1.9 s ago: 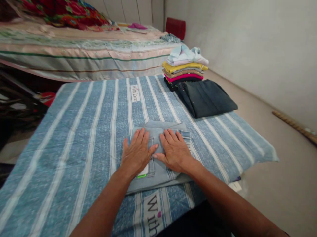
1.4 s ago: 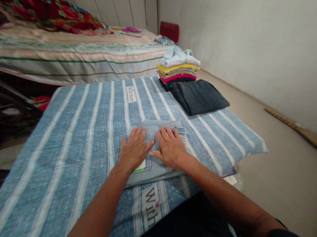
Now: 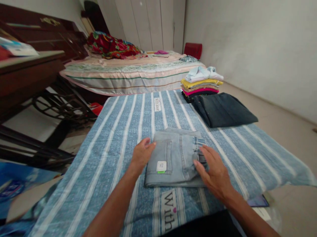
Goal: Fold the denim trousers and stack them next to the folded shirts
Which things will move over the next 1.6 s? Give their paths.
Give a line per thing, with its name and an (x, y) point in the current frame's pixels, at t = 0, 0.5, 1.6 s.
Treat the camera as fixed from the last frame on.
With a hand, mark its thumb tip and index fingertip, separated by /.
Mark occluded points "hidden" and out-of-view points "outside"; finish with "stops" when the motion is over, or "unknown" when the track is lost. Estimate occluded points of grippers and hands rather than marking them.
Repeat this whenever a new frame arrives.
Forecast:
light blue folded jeans: (175, 158) (178, 158) (192, 134)
left hand: (156, 143)/(152, 139) (158, 147)/(155, 152) unknown
right hand: (197, 162)/(199, 150) (201, 156)/(203, 156) (218, 138)/(209, 135)

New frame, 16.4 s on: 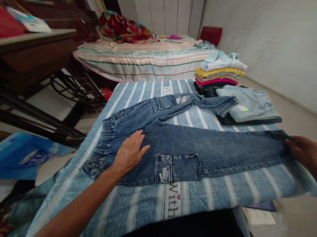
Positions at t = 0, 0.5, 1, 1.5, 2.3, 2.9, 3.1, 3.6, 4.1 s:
left hand: (147, 147)/(144, 137) (143, 153)/(140, 139) (181, 169)/(187, 167) (188, 174)/(195, 170) (195, 175)/(197, 160) (196, 178)/(197, 159) (196, 179)/(197, 159) (197, 181)/(198, 159) (200, 173)/(199, 158)
right hand: (285, 140)/(288, 140) (278, 141)/(282, 143) (210, 158)/(208, 159) (197, 155)/(196, 160) (206, 158)/(205, 161) (200, 176)/(201, 177) (198, 175)/(198, 176) (201, 170)/(203, 177) (203, 171)/(201, 172)

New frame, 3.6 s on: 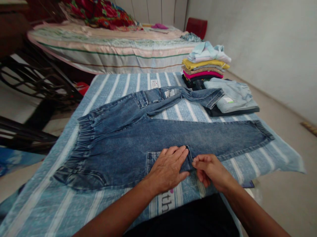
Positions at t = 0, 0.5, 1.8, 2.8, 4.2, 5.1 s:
left hand: (188, 174)/(189, 152) (192, 166)/(190, 152) (192, 165)/(189, 152) (194, 172)/(189, 151) (191, 165)/(190, 151) (191, 166)/(188, 150)
right hand: (192, 163)/(194, 169) (194, 163)/(192, 165) (195, 167)/(193, 165) (194, 167)/(197, 171) (194, 166)/(191, 157) (193, 166)/(189, 149)

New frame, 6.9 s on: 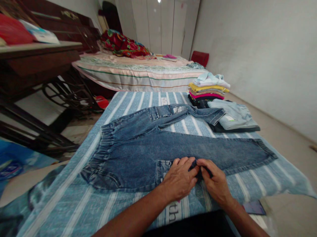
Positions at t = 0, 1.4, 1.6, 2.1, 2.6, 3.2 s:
left hand: (197, 179)/(200, 168) (198, 177)/(198, 167) (198, 178)/(196, 162) (198, 181)/(196, 160) (198, 181)/(194, 158) (182, 163)/(184, 148)
right hand: (203, 168)/(197, 164) (200, 167)/(194, 163) (199, 167)/(195, 161) (198, 168)/(193, 165) (193, 158)/(191, 150) (185, 160)/(183, 149)

